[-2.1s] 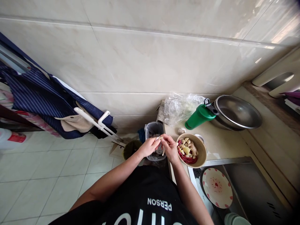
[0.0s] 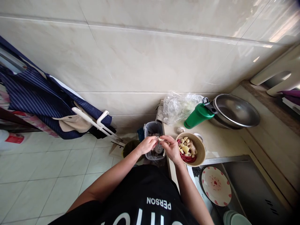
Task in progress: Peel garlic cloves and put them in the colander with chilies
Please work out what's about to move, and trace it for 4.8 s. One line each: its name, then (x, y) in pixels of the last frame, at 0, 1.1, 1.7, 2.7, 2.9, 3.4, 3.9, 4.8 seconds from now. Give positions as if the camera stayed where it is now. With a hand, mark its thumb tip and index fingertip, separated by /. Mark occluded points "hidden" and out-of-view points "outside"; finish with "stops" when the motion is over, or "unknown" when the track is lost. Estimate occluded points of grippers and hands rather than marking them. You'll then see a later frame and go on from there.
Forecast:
garlic clove: (159, 139) (160, 136) (162, 138) (159, 137) (157, 136) (159, 137) (165, 132) (161, 138)
left hand: (158, 139)/(156, 146) (156, 140)/(154, 147) (155, 139)/(159, 140) (159, 138)/(158, 145) (158, 138)/(157, 144) (159, 135)/(155, 142) (157, 139)/(154, 144) (161, 137)/(158, 144)
right hand: (162, 141)/(159, 139) (162, 138)/(162, 139) (164, 139)/(164, 136) (161, 137)/(160, 135) (160, 136)/(159, 134) (159, 139)/(158, 138) (167, 134)/(166, 131) (163, 139)/(160, 138)

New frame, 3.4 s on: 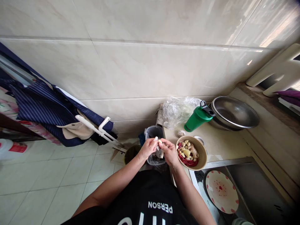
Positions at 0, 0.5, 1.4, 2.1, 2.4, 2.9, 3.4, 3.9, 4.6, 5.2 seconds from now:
garlic clove: (159, 141) (165, 136) (161, 142) (176, 138) (187, 138) hidden hidden hidden hidden hidden
partial garlic bulb with stem: (162, 153) (166, 148) hidden (178, 150) hidden hidden hidden (154, 149) hidden hidden
left hand: (158, 139)/(155, 146) (157, 143)/(155, 149) (161, 141)/(158, 148) (158, 144)/(155, 149) (158, 146)/(157, 148) (157, 145)/(155, 147) (154, 142)/(153, 140) (156, 142)/(154, 142) (160, 145)/(159, 147) (156, 141)/(156, 144)
right hand: (159, 143)/(158, 142) (167, 138)/(165, 135) (162, 143)/(160, 142) (177, 139)/(177, 137) (187, 141)/(186, 137) (166, 135)/(167, 135) (156, 142)/(155, 142) (155, 145)/(154, 142) (161, 144)/(161, 144) (158, 145)/(157, 140)

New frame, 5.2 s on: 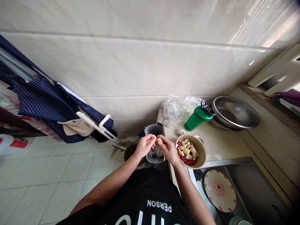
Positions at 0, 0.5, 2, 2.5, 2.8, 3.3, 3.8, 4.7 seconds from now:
left hand: (156, 139)/(157, 142) (158, 144)/(155, 152) (157, 142)/(153, 150) (158, 142)/(156, 148) (159, 140)/(157, 141) (160, 141)/(159, 140) (156, 140)/(158, 139) (158, 141)/(154, 137)
right hand: (158, 142)/(157, 138) (160, 144)/(155, 141) (160, 141)/(158, 138) (162, 138)/(160, 137) (163, 138)/(162, 138) (163, 138)/(164, 138) (164, 140)/(164, 140) (161, 141)/(162, 141)

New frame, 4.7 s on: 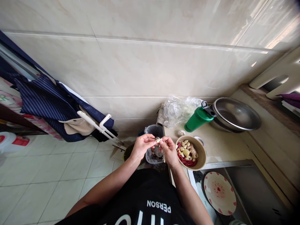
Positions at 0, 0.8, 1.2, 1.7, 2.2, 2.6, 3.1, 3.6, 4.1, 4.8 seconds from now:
garlic clove: (158, 140) (157, 141) (163, 138) (158, 140) (160, 140) (163, 139) (161, 141) (162, 141) (183, 142) hidden
left hand: (158, 141)/(154, 138) (156, 143)/(153, 140) (154, 143)/(153, 141) (159, 141)/(155, 140) (155, 143)/(154, 141) (158, 141)/(159, 142) (161, 143)/(160, 141) (156, 140)/(157, 139) (157, 142)/(158, 142) (157, 140)/(155, 137)
right hand: (161, 141)/(162, 142) (156, 144)/(155, 140) (165, 138)/(161, 137) (158, 143)/(155, 140) (161, 140)/(158, 139) (165, 140)/(164, 136) (163, 141)/(163, 139) (164, 142)/(163, 139) (184, 141)/(184, 142) (160, 142)/(161, 139)

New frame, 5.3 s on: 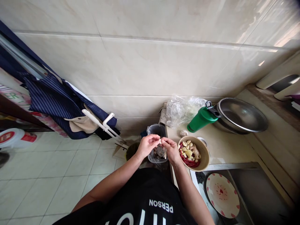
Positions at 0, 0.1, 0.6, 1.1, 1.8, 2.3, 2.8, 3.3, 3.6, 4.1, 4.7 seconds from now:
right hand: (162, 141)/(161, 142) (163, 140)/(163, 141) (162, 142)/(161, 139) (162, 142)/(159, 140) (159, 142)/(156, 140) (163, 138)/(162, 137) (165, 137)/(164, 137) (164, 140)/(163, 141) (163, 140)/(162, 141) (162, 140)/(161, 141) (167, 138)/(167, 137)

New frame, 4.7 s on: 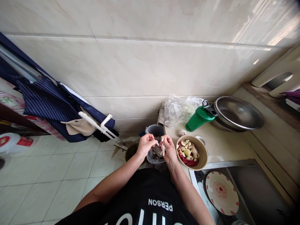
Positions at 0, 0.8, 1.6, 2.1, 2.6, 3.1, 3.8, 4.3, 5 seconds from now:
left hand: (155, 142)/(154, 139) (160, 139)/(157, 138) (158, 139)/(155, 138) (157, 141)/(153, 139) (157, 141)/(154, 139) (155, 142)/(154, 141) (161, 142)/(160, 140) (161, 143)/(160, 142) (157, 144)/(160, 144)
right hand: (165, 138)/(165, 137) (161, 141)/(161, 139) (162, 142)/(159, 140) (159, 142)/(160, 142) (159, 142)/(160, 139) (162, 140)/(162, 142) (164, 140)/(164, 142) (163, 141)/(164, 141) (161, 141)/(160, 141)

